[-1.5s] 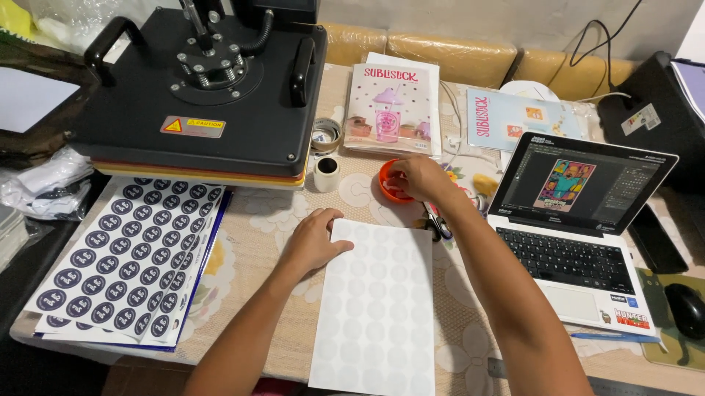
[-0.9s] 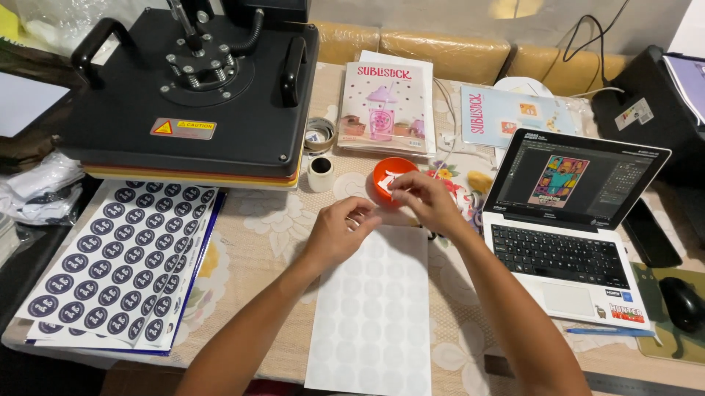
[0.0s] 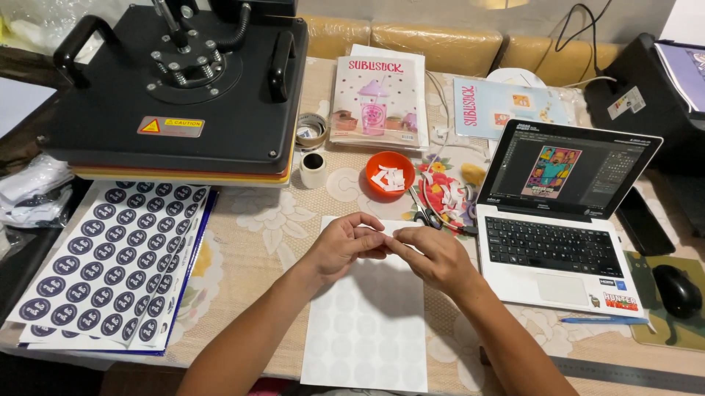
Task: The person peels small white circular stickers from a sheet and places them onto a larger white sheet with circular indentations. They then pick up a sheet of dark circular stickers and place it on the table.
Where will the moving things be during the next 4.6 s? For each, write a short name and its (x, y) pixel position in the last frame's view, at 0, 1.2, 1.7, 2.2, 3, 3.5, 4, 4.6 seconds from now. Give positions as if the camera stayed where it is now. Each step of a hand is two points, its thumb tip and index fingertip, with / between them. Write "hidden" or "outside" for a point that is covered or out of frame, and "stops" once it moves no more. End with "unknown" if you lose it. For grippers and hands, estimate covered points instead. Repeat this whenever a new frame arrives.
small white adhesive strip: (386, 236) (383, 234) (381, 235) (399, 249) (422, 281) (419, 268) (443, 233) (450, 232)
left hand: (383, 238)/(382, 230) (381, 241)/(372, 225) (379, 240)/(365, 226) (410, 201)/(413, 192) (396, 212)/(381, 211) (368, 260)/(373, 226) (369, 246)/(376, 218) (380, 246)/(398, 214)
right hand: (396, 247)/(386, 241) (390, 243)/(380, 236) (384, 243)/(379, 233) (408, 261)/(404, 245) (433, 284)/(422, 281) (433, 264)/(417, 267) (448, 247)/(420, 244) (453, 242)/(416, 242)

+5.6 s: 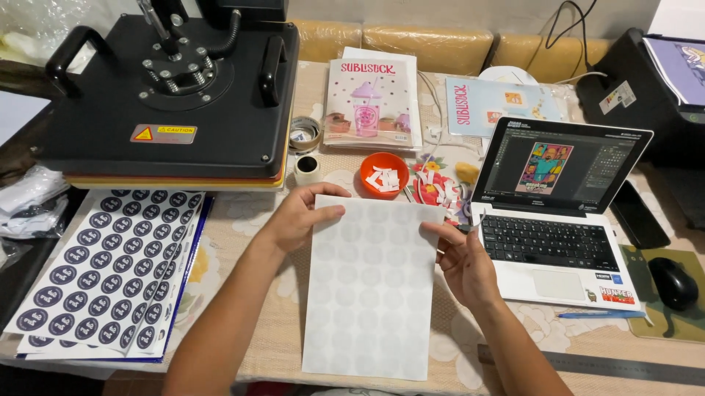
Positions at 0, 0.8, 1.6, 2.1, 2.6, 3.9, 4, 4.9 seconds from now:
white sheet with faint circles: (372, 286) (383, 291) (390, 288) (386, 289) (387, 289) (386, 290) (384, 290) (363, 298)
small white adhesive strip: (481, 219) (438, 188) (399, 195) (397, 195) (406, 197) (402, 208) hidden hidden
left hand: (347, 212)/(349, 192) (369, 220)/(381, 206) (384, 218)/(385, 213) (383, 219)/(386, 213) (383, 217)/(383, 217) (386, 220)/(383, 223) (377, 214)/(373, 215) (336, 233)/(317, 222)
right hand: (477, 233)/(428, 228) (448, 199)/(442, 179) (420, 195)/(393, 189) (420, 196)/(394, 188) (415, 188)/(394, 184) (400, 230)/(389, 187) (401, 219)/(394, 183) (398, 294)/(414, 272)

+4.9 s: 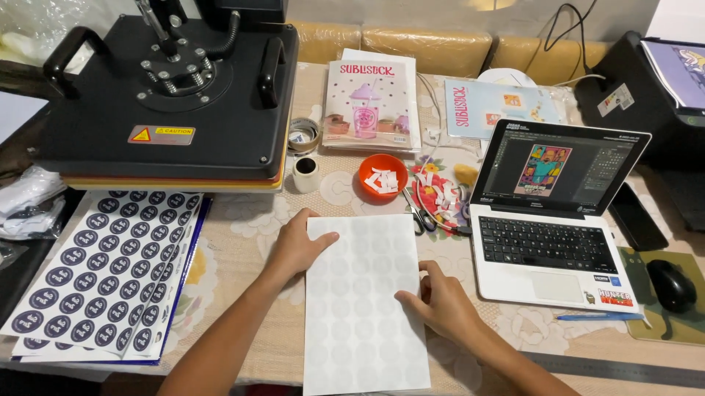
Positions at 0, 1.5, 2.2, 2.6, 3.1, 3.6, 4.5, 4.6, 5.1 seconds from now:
small white adhesive strip: hidden (372, 174) (383, 239) (382, 236) (384, 227) (385, 228) (388, 232) stops
left hand: (337, 234)/(318, 223) (334, 240)/(323, 222) (378, 228)/(379, 236) (376, 223)/(381, 235) (380, 227)/(386, 233) (382, 229)/(388, 233) (386, 234)/(388, 241) stops
right hand: (399, 296)/(415, 274) (375, 166)/(376, 161) (388, 236)/(389, 229) (387, 232)/(385, 227) (387, 234)/(384, 227) (389, 234)/(386, 229) (388, 242)/(389, 230) stops

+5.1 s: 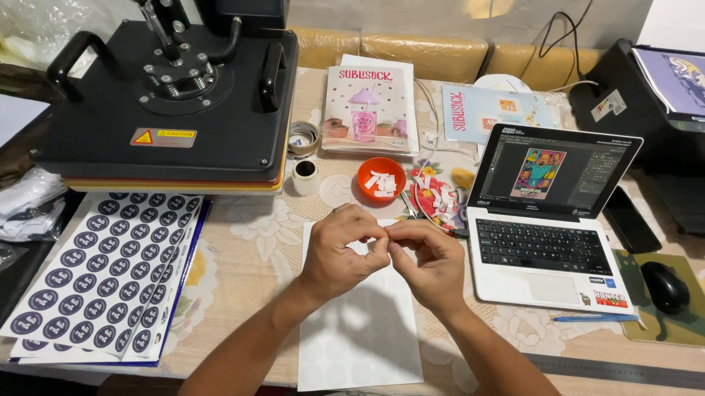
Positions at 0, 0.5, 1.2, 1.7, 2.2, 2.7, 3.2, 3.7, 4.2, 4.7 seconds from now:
white sheet with faint circles: (358, 304) (358, 304) (358, 304) (358, 304) (360, 304) (362, 300) (364, 300) (363, 306) (370, 306) (372, 306)
small white adhesive strip: (388, 236) (399, 256) (394, 275) (398, 271) (417, 241) (416, 223) (420, 223) (425, 222) stops
left hand: (387, 235)/(385, 242) (388, 215)/(387, 220) (440, 182)/(448, 181) (371, 252)/(362, 221) (368, 255)/(366, 221) (373, 244)/(375, 222) (365, 228)/(366, 217) (375, 230)/(375, 221) (402, 237)/(402, 233) (411, 236)/(407, 233)
right hand: (388, 243)/(390, 232) (409, 255)/(416, 246) (405, 274)/(403, 272) (412, 272)/(405, 270) (407, 265)/(419, 241) (394, 251)/(420, 223) (406, 238)/(417, 225) (410, 242)/(420, 223) (436, 220)/(437, 213) (429, 228)/(434, 215)

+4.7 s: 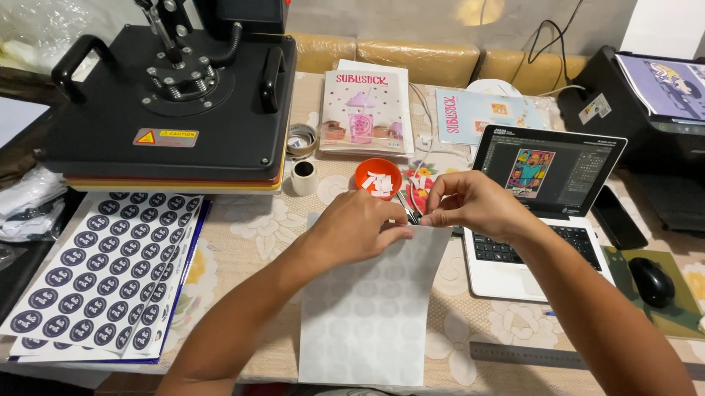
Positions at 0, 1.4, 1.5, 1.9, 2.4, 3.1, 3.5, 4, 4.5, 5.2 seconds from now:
white sheet with faint circles: (368, 299) (368, 300) (368, 299) (368, 299) (366, 299) (366, 299) (365, 301) (366, 302) (352, 284) (360, 277)
left hand: (405, 232)/(401, 230) (404, 232)/(402, 230) (404, 232)/(403, 230) (407, 232)/(407, 229) (406, 231)/(405, 228) (410, 233)/(410, 232) (411, 235)/(411, 235) (412, 235)/(410, 233) (371, 211)/(371, 209) (277, 249)/(277, 256)
right hand: (423, 226)/(427, 213) (428, 234)/(419, 221) (428, 237)/(419, 221) (429, 232)/(430, 221) (425, 222)/(422, 194) (420, 236)/(406, 202) (418, 240)/(403, 216) (416, 242)/(403, 220) (415, 290)/(399, 249) (433, 251)/(438, 233)

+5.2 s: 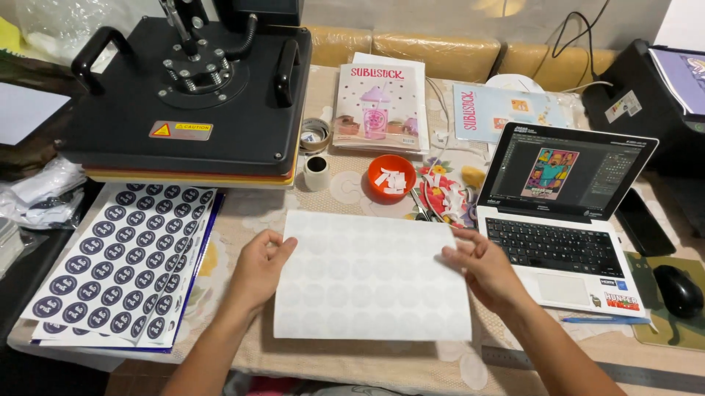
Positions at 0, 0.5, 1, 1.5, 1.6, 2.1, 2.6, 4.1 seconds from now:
small white adhesive strip: hidden hidden hidden hidden hidden (384, 174) (390, 226) (414, 249)
left hand: (290, 243)/(289, 250) (308, 276)/(287, 254) (312, 281)/(292, 251) (307, 282)/(290, 258) (309, 279)/(293, 254) (340, 261)/(332, 242) (381, 219)/(389, 227) (410, 246)/(415, 250)
right hand: (447, 251)/(452, 233) (425, 290)/(429, 268) (425, 218)/(421, 205) (390, 187)/(383, 177) (394, 184)/(382, 176) (383, 168)/(385, 164) (397, 226)/(393, 219) (410, 254)/(410, 243)

